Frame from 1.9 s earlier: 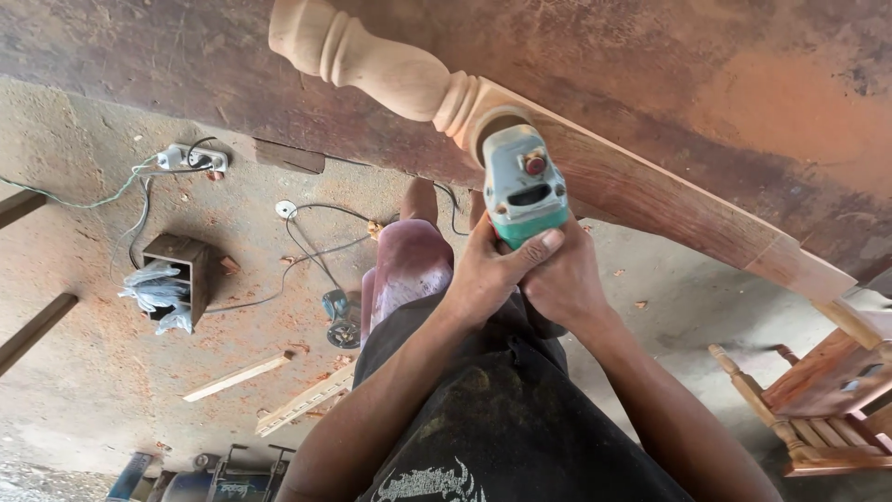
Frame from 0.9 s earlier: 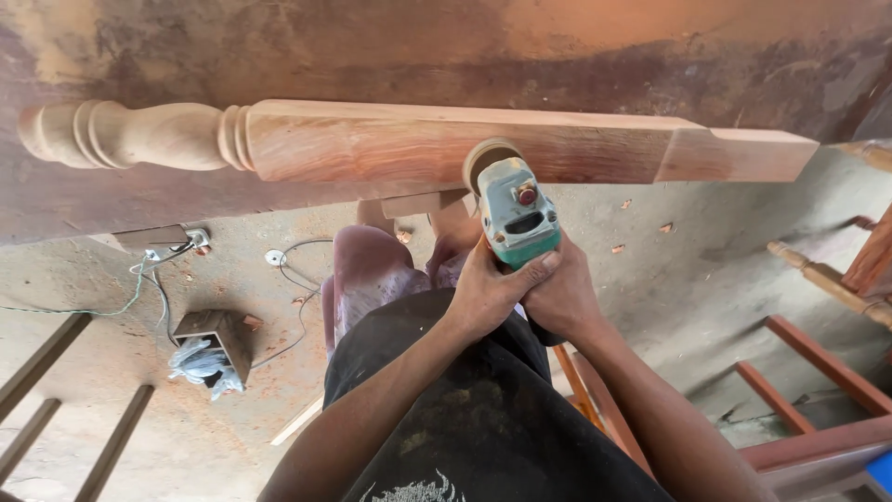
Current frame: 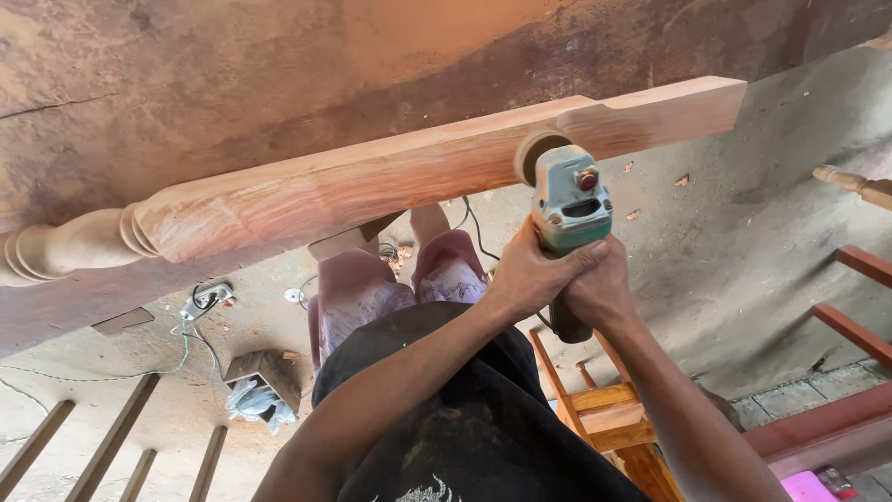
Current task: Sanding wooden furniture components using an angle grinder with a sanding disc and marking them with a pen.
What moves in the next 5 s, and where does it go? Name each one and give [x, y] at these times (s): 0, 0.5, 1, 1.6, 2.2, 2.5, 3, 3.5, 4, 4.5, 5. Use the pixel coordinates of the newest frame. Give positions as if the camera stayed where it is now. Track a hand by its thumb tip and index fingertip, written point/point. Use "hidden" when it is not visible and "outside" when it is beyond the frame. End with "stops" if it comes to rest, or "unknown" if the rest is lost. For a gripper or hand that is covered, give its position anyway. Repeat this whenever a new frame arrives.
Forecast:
green angle grinder with sanding disc: [569, 219] [433, 244] [237, 288] [195, 280] [343, 242] [412, 229] [500, 216] [564, 204] [536, 206] [511, 202] [316, 246]
left hand: [600, 253]/[569, 218] [446, 277]/[430, 234] [230, 321]/[251, 277] [193, 307]/[211, 271] [362, 270]/[360, 236] [436, 258]/[428, 224] [534, 246]/[509, 217] [600, 234]/[566, 201] [579, 241]/[547, 216] [548, 232]/[522, 196] [323, 281]/[334, 242]
right hand: [549, 253]/[550, 240] [424, 278]/[425, 257] [258, 324]/[250, 288] [225, 314]/[222, 267] [347, 287]/[351, 241] [411, 270]/[415, 230] [487, 254]/[491, 224] [538, 242]/[541, 225] [524, 248]/[541, 215] [495, 242]/[498, 210] [316, 290]/[322, 253]

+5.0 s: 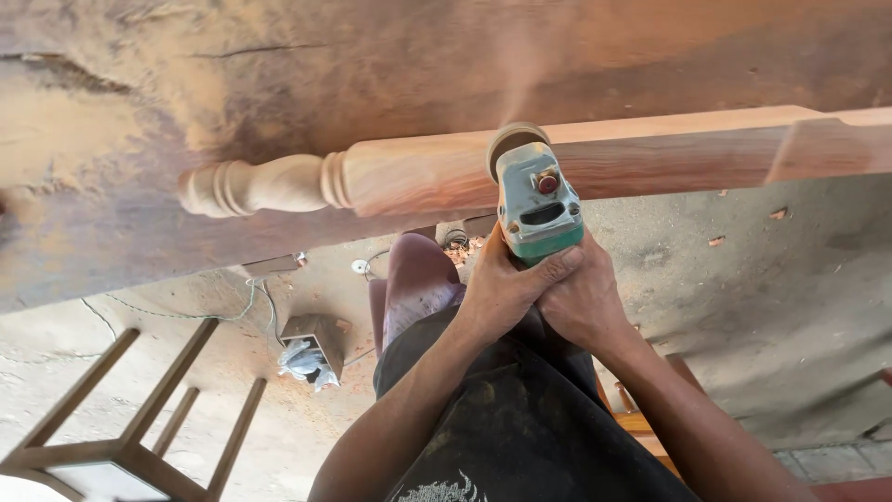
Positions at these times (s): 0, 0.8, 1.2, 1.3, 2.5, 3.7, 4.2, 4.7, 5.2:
green angle grinder with sanding disc: [539, 220] [397, 238] [502, 225] [534, 224] [759, 219] [601, 262] [450, 265] [381, 268] [514, 258]
left hand: [574, 258]/[549, 219] [430, 266]/[439, 243] [535, 261]/[522, 227] [575, 258]/[553, 226] [829, 257]/[765, 217] [642, 297]/[607, 251] [465, 299]/[459, 254] [408, 300]/[418, 268] [543, 292]/[523, 252]
right hand: [523, 265]/[532, 229] [415, 282]/[431, 228] [498, 270]/[508, 223] [529, 266]/[539, 223] [717, 255]/[716, 243] [576, 295]/[583, 265] [448, 305]/[449, 271] [385, 310]/[391, 257] [505, 296]/[514, 261]

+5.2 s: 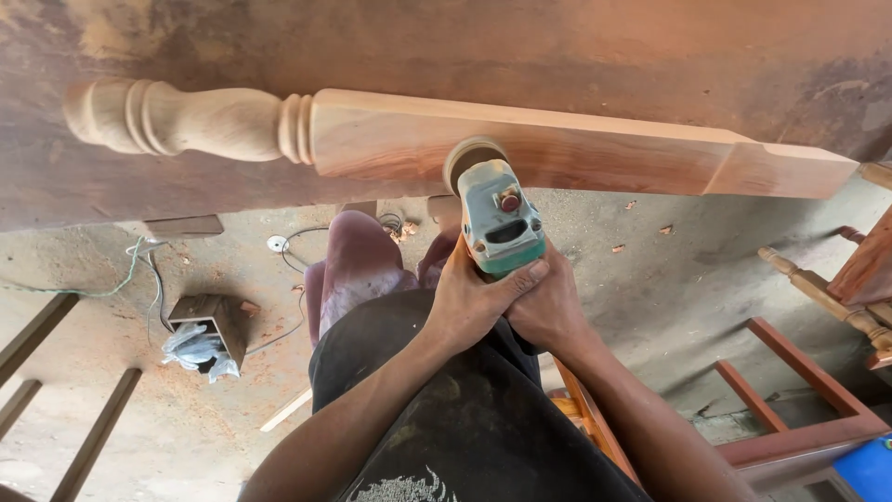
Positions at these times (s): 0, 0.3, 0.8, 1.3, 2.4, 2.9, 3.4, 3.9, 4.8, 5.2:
green angle grinder with sanding disc: [502, 236] [564, 242] [644, 244] [707, 245] [448, 218] [361, 206] [534, 211] [634, 216] [722, 232] [643, 238]
left hand: [540, 270]/[508, 231] [610, 276]/[568, 232] [693, 279]/[646, 241] [763, 282]/[697, 239] [466, 261]/[440, 211] [402, 239]/[393, 209] [579, 245]/[535, 203] [689, 251]/[640, 213] [776, 267]/[712, 231] [688, 274]/[643, 230]
right hand: [487, 274]/[497, 240] [544, 277]/[551, 252] [617, 277]/[616, 258] [672, 267]/[665, 265] [437, 260]/[433, 239] [373, 254]/[389, 199] [518, 251]/[522, 218] [611, 252]/[613, 229] [678, 254]/[673, 259] [605, 269]/[604, 254]

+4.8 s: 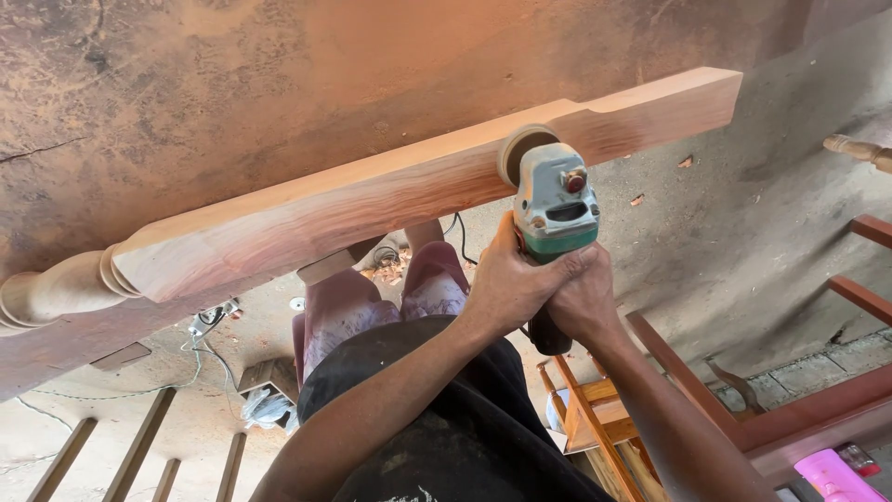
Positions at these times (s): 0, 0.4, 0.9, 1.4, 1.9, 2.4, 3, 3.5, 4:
green angle grinder with sanding disc: [556, 222] [455, 263] [289, 305] [162, 348] [191, 323] [296, 293] [614, 325] [641, 314] [386, 346]
turned wooden leg with stepped end: [369, 195] [369, 195] [369, 195] [369, 195] [369, 195] [369, 195] [366, 219] [349, 229] outside
left hand: [586, 258]/[548, 223] [469, 303]/[453, 255] [284, 348]/[288, 290] [144, 387]/[177, 336] [186, 359]/[214, 315] [296, 335]/[306, 287] [301, 276]/[280, 252] [249, 395]/[190, 365] outside
right hand: [526, 256]/[533, 258] [439, 300]/[444, 282] [298, 344]/[298, 316] [184, 387]/[190, 328] [207, 365]/[217, 306] [310, 329]/[316, 290] [578, 347]/[595, 298] [635, 305]/[622, 286] [377, 363]/[375, 331]

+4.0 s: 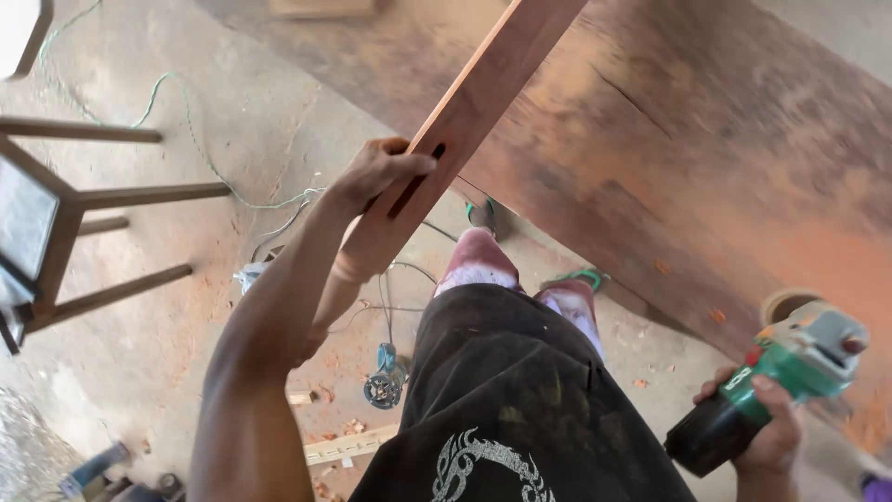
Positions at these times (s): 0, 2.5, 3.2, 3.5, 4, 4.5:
turned wooden leg with stepped end: [453, 132] outside stops
left hand: [427, 164]/[426, 161] [271, 288]/[265, 296] [142, 176]/[147, 182] [81, 116]/[87, 120] [34, 48]/[42, 50] outside
right hand: [765, 385]/[746, 367] [329, 60]/[348, 13] [258, 68]/[297, 32] [266, 56]/[309, 26] outside outside

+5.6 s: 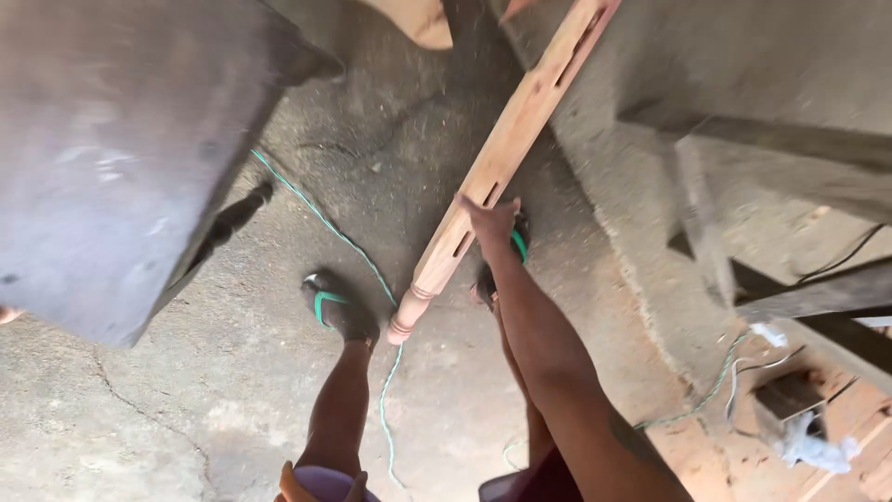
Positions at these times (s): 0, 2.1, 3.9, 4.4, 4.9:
turned wooden leg with several mortise slots: [499, 160] outside stops
right hand: [459, 201]/[520, 205] outside outside outside outside

